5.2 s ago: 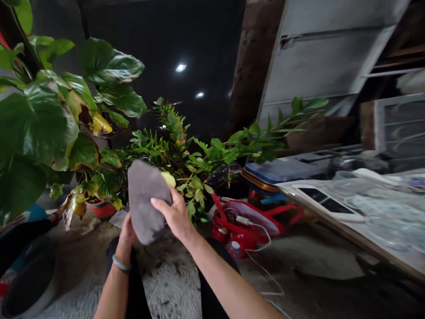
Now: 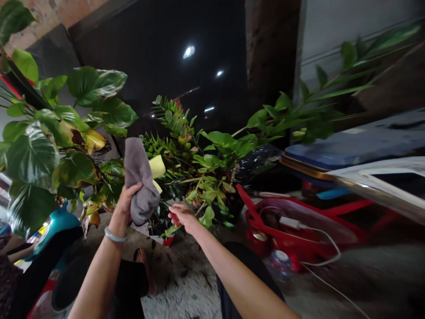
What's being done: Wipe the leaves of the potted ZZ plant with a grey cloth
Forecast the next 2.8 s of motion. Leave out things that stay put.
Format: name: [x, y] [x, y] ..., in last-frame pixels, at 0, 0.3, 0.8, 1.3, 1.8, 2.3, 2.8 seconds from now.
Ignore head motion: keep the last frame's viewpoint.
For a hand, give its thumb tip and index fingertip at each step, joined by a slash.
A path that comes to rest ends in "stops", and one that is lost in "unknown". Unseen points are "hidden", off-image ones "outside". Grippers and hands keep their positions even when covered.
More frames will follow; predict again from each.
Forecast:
grey cloth with yellow backing: [141, 180] [155, 209] [158, 219] [155, 234] [141, 240] [131, 235] [131, 219]
left hand: [148, 190]/[147, 184] [154, 204]/[155, 198] [158, 212]/[159, 206] [152, 230]/[155, 222] [140, 231]/[140, 226] [131, 227]/[129, 225] [131, 217]/[130, 214]

